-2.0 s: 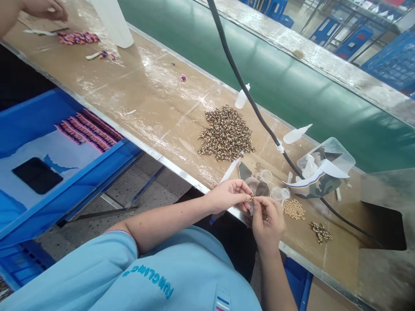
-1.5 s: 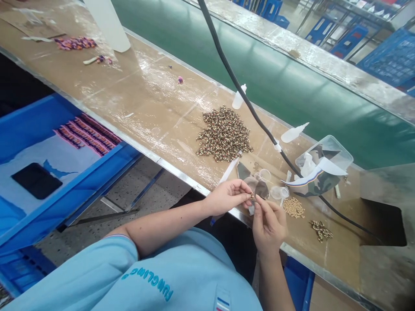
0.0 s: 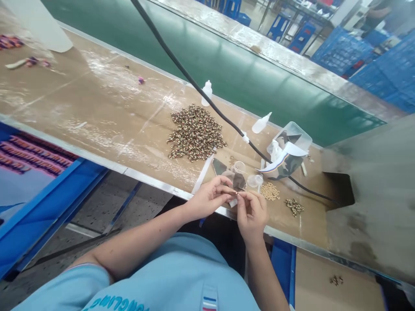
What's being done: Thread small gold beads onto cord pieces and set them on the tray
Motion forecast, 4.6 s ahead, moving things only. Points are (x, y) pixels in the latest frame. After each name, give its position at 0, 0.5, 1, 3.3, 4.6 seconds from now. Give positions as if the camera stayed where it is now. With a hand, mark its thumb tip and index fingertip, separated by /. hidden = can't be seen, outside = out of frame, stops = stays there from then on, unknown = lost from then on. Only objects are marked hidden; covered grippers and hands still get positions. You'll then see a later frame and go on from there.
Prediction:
thin applicator stick: (239, 200) (247, 206) (247, 206) hidden hidden
left hand: (235, 197)/(230, 187) (234, 197)/(231, 193) (236, 198)/(232, 195) (231, 196)/(234, 197) (186, 163)/(191, 165)
right hand: (241, 197)/(239, 195) (294, 205)/(293, 206) (266, 199)/(265, 201) unknown

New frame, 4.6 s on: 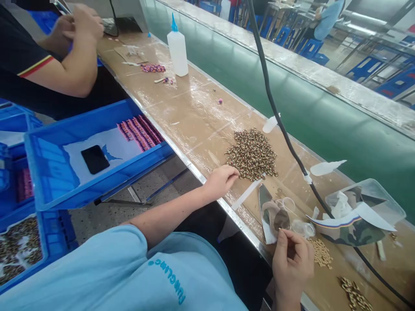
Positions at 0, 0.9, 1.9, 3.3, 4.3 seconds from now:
thin applicator stick: hidden (286, 231) (310, 231) (286, 229) (274, 221)
shiny gold bead cap: (238, 175) (271, 214) (274, 219) (272, 216) (269, 218)
left hand: (237, 178)/(240, 181) (269, 214)/(268, 215) (271, 222)/(274, 222) (278, 218)/(268, 213) (276, 218)/(266, 214)
right hand: (281, 233)/(280, 232) (293, 236)/(290, 237) (314, 235)/(313, 235) (299, 234)/(296, 235) (275, 223)/(273, 220)

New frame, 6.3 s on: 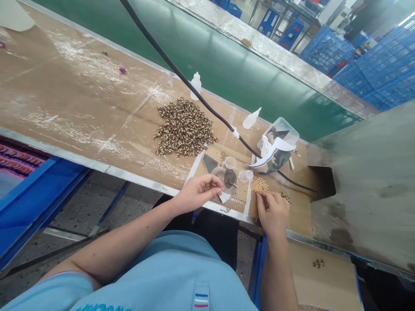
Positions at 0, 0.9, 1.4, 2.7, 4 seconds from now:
right hand: (259, 194)/(258, 195) (230, 192)/(229, 190) (230, 192)/(228, 190) stops

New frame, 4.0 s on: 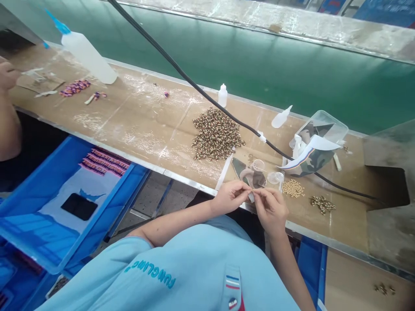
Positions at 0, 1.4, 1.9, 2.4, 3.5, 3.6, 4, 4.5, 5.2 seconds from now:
thin applicator stick: hidden (258, 186) (275, 182) (278, 178) (278, 179) (278, 179) (276, 179) (255, 189) (252, 187)
shiny gold bead cap: hidden (211, 156) (230, 165) (253, 185) (250, 185) stops
left hand: (251, 192)/(252, 194) (209, 158)/(211, 159) (225, 168)/(230, 168) (253, 188)/(254, 188) (252, 188)/(249, 185) (253, 188)/(248, 186) (252, 186)/(247, 185) (250, 185)/(247, 185) (250, 182)/(245, 183)
right hand: (257, 193)/(254, 191) (262, 191)/(261, 191) (277, 186)/(276, 187) (281, 180)/(281, 180) (282, 180)/(282, 180) (282, 180)/(282, 180) (280, 181)/(279, 181) (256, 187)/(254, 188) (254, 192)/(247, 185)

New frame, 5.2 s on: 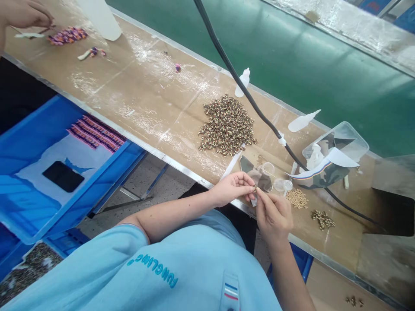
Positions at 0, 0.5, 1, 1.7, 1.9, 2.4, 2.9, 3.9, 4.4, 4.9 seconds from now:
thin applicator stick: (259, 192) (259, 195) (264, 201) (271, 209) (271, 209) (271, 209) hidden hidden hidden (271, 194)
shiny gold bead cap: (255, 187) (257, 192) (266, 199) (265, 199) (264, 198) (262, 197) (264, 198) (264, 198) (262, 199) hidden
left hand: (260, 188)/(252, 186) (262, 193)/(255, 190) (269, 202)/(262, 198) (268, 203)/(262, 199) (268, 202)/(260, 199) (267, 201)/(261, 198) (271, 200)/(264, 204) (266, 200)/(265, 202) (263, 200)/(264, 203) (237, 161)/(242, 160)
right hand: (260, 198)/(255, 189) (261, 197)/(259, 196) (267, 202)/(264, 204) (321, 216)/(319, 218) (294, 208)/(291, 208) (289, 202)/(286, 204) (268, 202)/(266, 200) (268, 203)/(264, 200) (266, 203)/(264, 200) (278, 198)/(276, 198)

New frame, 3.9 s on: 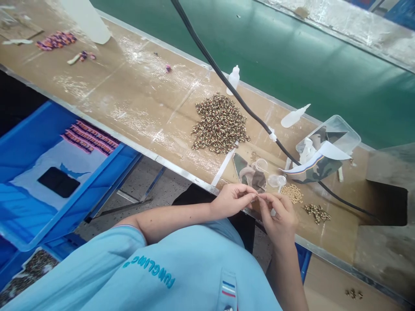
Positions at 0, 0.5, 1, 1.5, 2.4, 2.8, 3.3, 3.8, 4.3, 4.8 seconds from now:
thin applicator stick: hidden hidden (264, 190) (276, 186) (282, 183) (283, 184) (280, 184) (278, 187) stops
shiny gold bead cap: hidden hidden hidden hidden hidden hidden (235, 160) (249, 173) (250, 184) (251, 183)
left hand: (259, 196)/(259, 198) (256, 196)/(258, 199) (229, 158)/(235, 158) (223, 154)/(228, 156) (221, 156)/(226, 157) (220, 155)/(226, 156) (233, 165)/(236, 161) (249, 178)/(247, 174) (254, 187)/(248, 185) (254, 186)/(249, 184)
right hand: (261, 199)/(257, 196) (259, 200)/(257, 197) (271, 194)/(270, 194) (279, 190)/(278, 190) (286, 185)/(285, 184) (286, 184)/(285, 185) (285, 185)/(285, 185) (281, 191)/(278, 191) (284, 193)/(280, 193) (278, 194)/(277, 193)

